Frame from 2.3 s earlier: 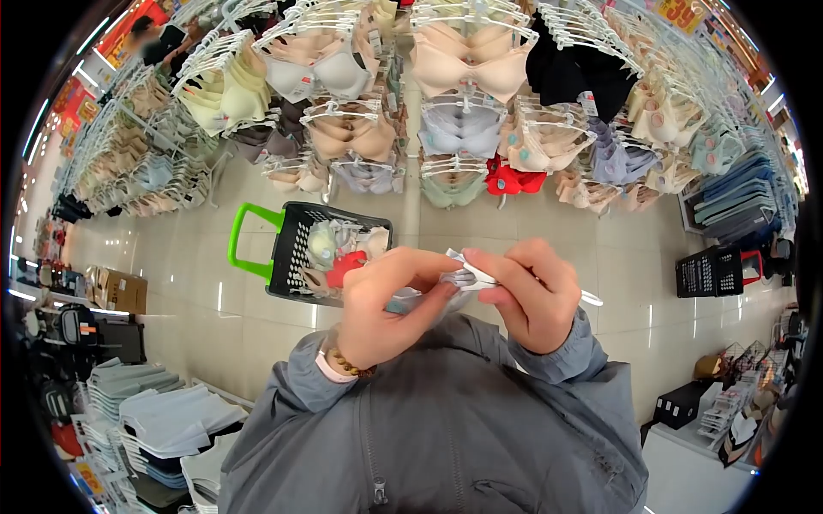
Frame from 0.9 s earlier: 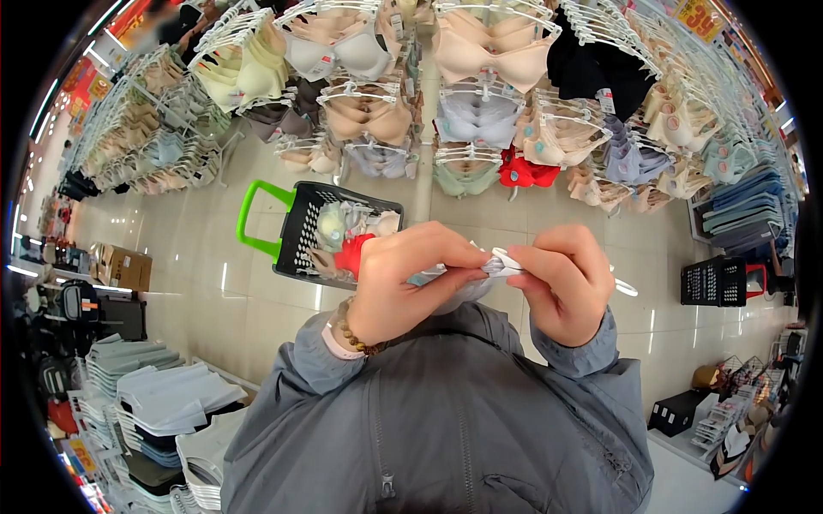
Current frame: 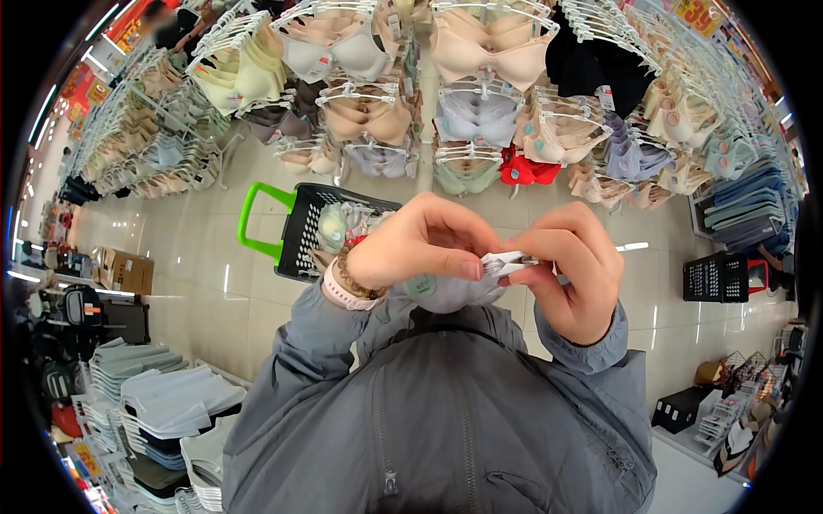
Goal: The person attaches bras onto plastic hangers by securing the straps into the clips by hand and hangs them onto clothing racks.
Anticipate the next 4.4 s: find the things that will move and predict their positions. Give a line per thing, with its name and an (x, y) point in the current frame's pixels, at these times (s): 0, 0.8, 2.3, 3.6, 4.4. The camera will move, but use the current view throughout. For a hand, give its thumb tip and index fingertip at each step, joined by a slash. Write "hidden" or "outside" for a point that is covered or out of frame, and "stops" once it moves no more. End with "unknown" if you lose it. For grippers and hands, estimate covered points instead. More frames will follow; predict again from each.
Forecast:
pale lavender bra: (453, 290) (464, 265) (485, 264) (480, 207) (325, 260)
white plastic clip hanger: hidden (567, 239) (522, 241) (586, 143) (314, 141)
left hand: (478, 278)/(494, 253) (497, 251)/(508, 224) (489, 248)/(505, 224) (466, 153)/(465, 137) (217, 220)/(232, 210)
right hand: (505, 274)/(523, 245) (532, 237)/(545, 219) (516, 268)/(539, 233) (492, 281)/(492, 269) (448, 148)/(432, 144)

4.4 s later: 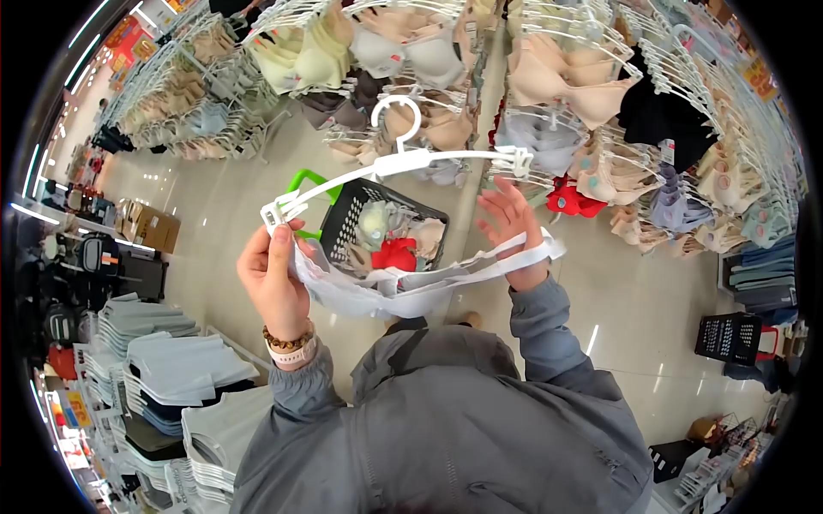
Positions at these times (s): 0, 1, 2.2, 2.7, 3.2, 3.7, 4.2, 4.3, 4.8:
pale lavender bra: (392, 290) (250, 289) (180, 325) (179, 320) (186, 311) (186, 316) (180, 316) stops
white plastic clip hanger: (401, 163) (266, 225) (152, 307) (219, 328) (198, 308) (203, 302) (211, 310) stops
left hand: (280, 232)/(297, 222) (202, 237)/(217, 236) (149, 289)/(168, 291) (264, 339)/(262, 327) (229, 280)/(240, 279) (237, 266)/(230, 245) (245, 283)/(244, 278) (243, 285)/(241, 279) (245, 291)/(239, 281)
right hand: (530, 194)/(509, 179) (314, 298)/(335, 306) (223, 320)/(226, 309) (203, 298)/(214, 298) (264, 312)/(265, 290) (257, 294)/(257, 291) (243, 291)/(248, 289) (240, 291)/(246, 288) (243, 290)/(240, 282)

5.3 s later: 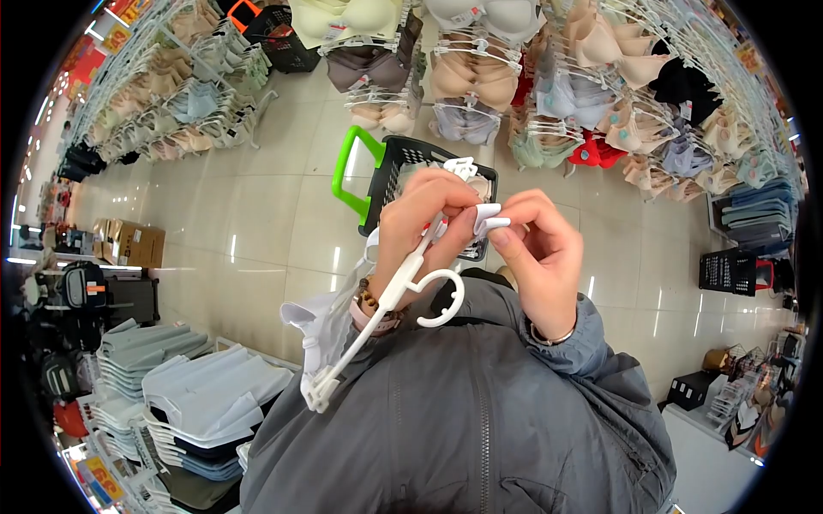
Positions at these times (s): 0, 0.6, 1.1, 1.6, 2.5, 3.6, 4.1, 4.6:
pale lavender bra: (321, 321) (323, 321) (328, 305) (326, 308) (333, 311) (325, 292) (318, 278) (320, 262)
white plastic clip hanger: (400, 280) (392, 290) (375, 274) (402, 286) (408, 284) (396, 276) (410, 272) (398, 252)
left hand: (469, 216)/(473, 205) (473, 235)/(479, 226) (486, 275)/(475, 257) (491, 271)/(503, 243) (489, 234)/(495, 219) (494, 247)/(493, 238) (513, 303)/(519, 270) (511, 294)/(519, 270)
right hand: (494, 233)/(498, 223) (502, 241)/(499, 223) (498, 263)/(497, 245) (516, 265)/(517, 249) (509, 248)/(518, 231) (509, 257)/(518, 232) (524, 272)/(527, 256) (519, 282)/(521, 262)

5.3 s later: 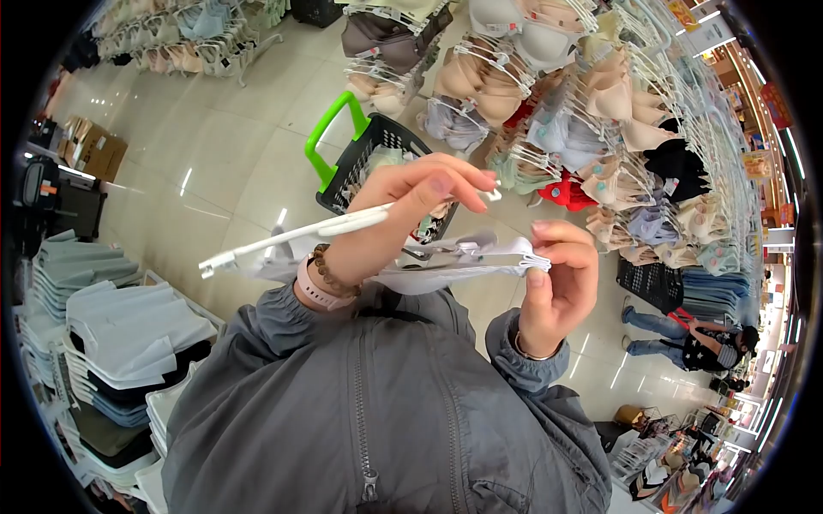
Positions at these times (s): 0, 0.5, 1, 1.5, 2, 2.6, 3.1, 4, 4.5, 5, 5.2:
pale lavender bra: (411, 267) (406, 274) (410, 287) (412, 275) (408, 269) (408, 272) (419, 267) (467, 213) (564, 206) (593, 196) (598, 202)
white plastic clip hanger: (354, 222) (356, 225) (339, 261) (313, 241) (309, 240) (309, 245) (316, 246) (534, 195) (675, 198) (661, 203) (675, 209)
left hand: (450, 175)/(470, 209) (473, 240)/(457, 236) (490, 280)/(458, 240) (465, 221)/(466, 211) (473, 206)/(474, 209) (480, 212)/(481, 208) (474, 200)/(476, 202) (505, 265)/(514, 247) (505, 150)/(522, 164) (625, 202)/(619, 194) (619, 186)/(612, 191)
right hand: (531, 260)/(547, 247) (543, 248)/(535, 229) (509, 280)/(529, 251) (500, 271)/(514, 253) (483, 256)/(516, 237) (475, 255)/(499, 241) (480, 239)/(494, 231) (539, 216)/(543, 219) (669, 223)/(666, 219) (688, 196)/(687, 189) (699, 201)/(699, 193)

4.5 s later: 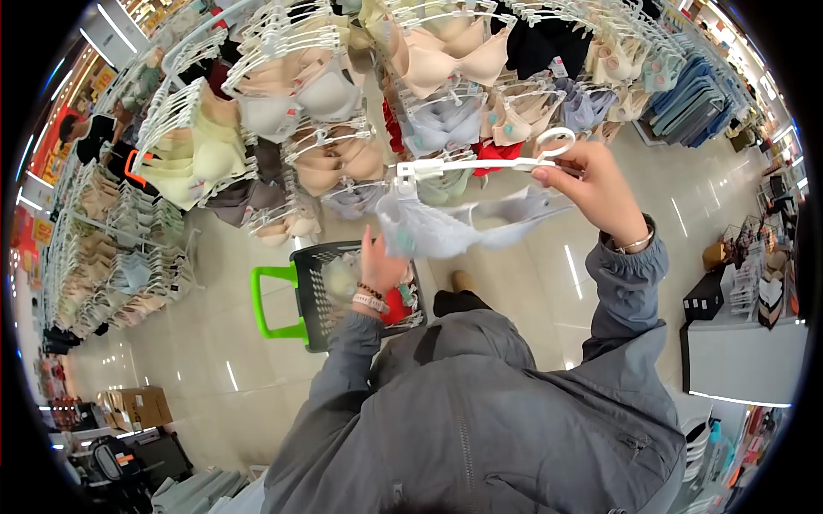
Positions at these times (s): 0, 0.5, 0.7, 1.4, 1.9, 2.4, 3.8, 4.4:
pale lavender bra: (457, 225) (471, 200) (480, 202) (454, 158) (444, 149) (440, 135) stops
white plastic clip hanger: (502, 163) (532, 145) (552, 136) (452, 136) (445, 117) (445, 110) (435, 99) (435, 99)
beige bra: (346, 319) (346, 319) (346, 319) (346, 319) (346, 319) (346, 319) (347, 321) (329, 305)
left hand: (371, 228)/(397, 220) (498, 171)/(494, 161) (486, 155)/(492, 158) (390, 258)/(398, 253) (399, 311)/(402, 305) (393, 316)/(395, 310) (392, 452)/(393, 448) (330, 385)/(333, 376)
right hand: (537, 175)/(536, 167) (548, 98)/(541, 92) (565, 88)/(557, 80) (468, 120)/(468, 120) (457, 109)/(457, 108) (457, 99)/(456, 93) (369, 329)/(355, 320) (346, 297)/(343, 293)

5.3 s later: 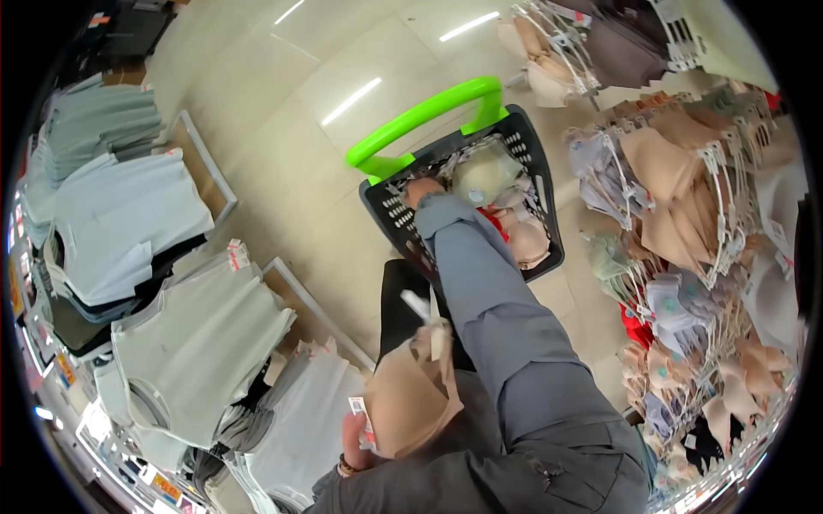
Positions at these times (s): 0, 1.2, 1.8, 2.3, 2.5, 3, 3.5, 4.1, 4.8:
beige bra: (411, 392) hidden outside outside outside outside outside outside outside
left hand: (355, 414)/(369, 404) outside outside outside outside outside outside outside outside
right hand: (411, 190)/(412, 187) outside outside outside outside outside outside outside outside

